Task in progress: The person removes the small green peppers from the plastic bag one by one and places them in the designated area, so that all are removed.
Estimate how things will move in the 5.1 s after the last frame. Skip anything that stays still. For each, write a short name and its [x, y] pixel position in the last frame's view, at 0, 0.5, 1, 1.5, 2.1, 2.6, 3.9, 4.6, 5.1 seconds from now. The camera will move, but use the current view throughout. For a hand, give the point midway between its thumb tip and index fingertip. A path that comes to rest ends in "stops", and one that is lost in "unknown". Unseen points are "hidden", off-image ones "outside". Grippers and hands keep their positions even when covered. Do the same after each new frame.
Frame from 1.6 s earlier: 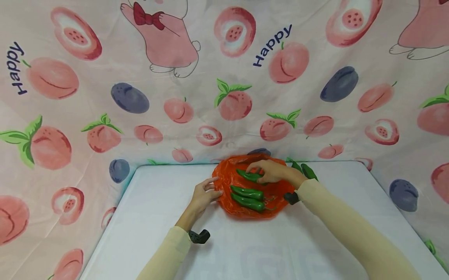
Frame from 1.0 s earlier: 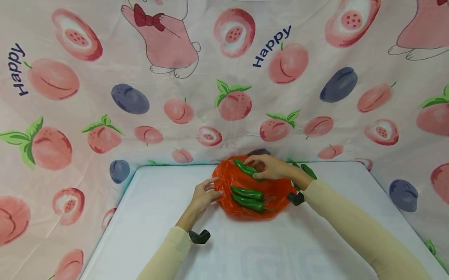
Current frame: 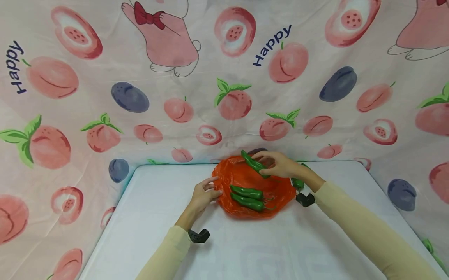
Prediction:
green pepper: [255, 165] [268, 162] [283, 159] [301, 159] [312, 164] [319, 169] [320, 175] stops
right hand: [257, 166] [269, 163] [285, 161] [303, 161] [314, 165] [319, 169] [320, 176] stops

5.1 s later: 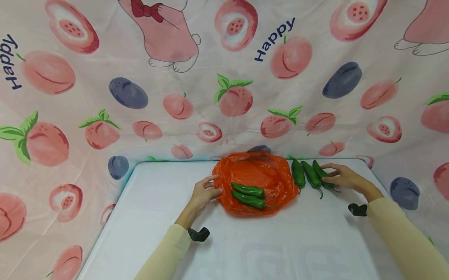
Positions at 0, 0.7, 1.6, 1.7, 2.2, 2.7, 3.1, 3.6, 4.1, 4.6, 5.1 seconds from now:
right hand: [321, 173] [324, 171] [312, 159] [310, 159] [294, 156] [278, 156] [267, 161] [255, 171] [249, 178] [247, 185] [248, 188]

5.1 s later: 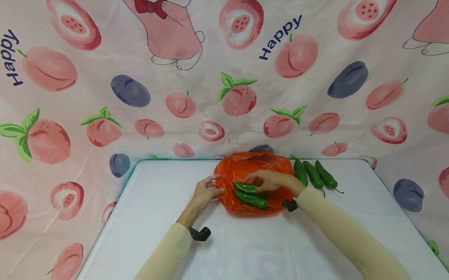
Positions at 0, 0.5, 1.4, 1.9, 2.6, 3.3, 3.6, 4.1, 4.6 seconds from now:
green pepper: [250, 189] [250, 188] [252, 185] [254, 180] [268, 174] [289, 176] [299, 179] [314, 189] [319, 195]
right hand: [250, 188] [250, 188] [251, 185] [255, 180] [270, 174] [289, 176] [300, 180] [313, 188] [319, 194]

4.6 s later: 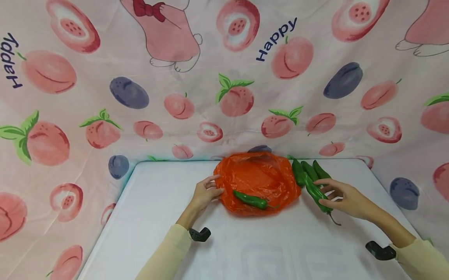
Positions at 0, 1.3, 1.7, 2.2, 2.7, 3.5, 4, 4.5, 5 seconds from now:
green pepper: [316, 194] [312, 208] stops
right hand: [316, 193] [311, 206] [311, 207] [311, 207] [311, 207] [311, 208] [313, 204] [313, 195] [308, 189]

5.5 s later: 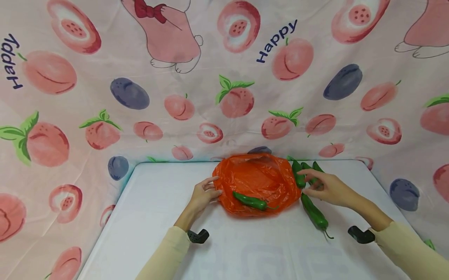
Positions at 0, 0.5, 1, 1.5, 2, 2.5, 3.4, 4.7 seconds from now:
right hand: [300, 184] [287, 180] [274, 179] [264, 181] [255, 188] [252, 196] [251, 200] [251, 200]

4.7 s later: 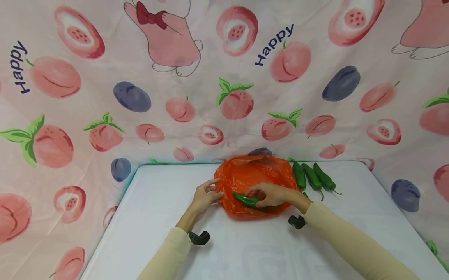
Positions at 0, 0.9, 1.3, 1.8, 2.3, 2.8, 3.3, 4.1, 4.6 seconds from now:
green pepper: [250, 201] [258, 185] [262, 181] [265, 182] [277, 183] [297, 186] [318, 191] [328, 205] [329, 208]
right hand: [251, 201] [259, 186] [263, 182] [266, 183] [279, 184] [299, 188] [318, 192] [328, 202] [329, 207]

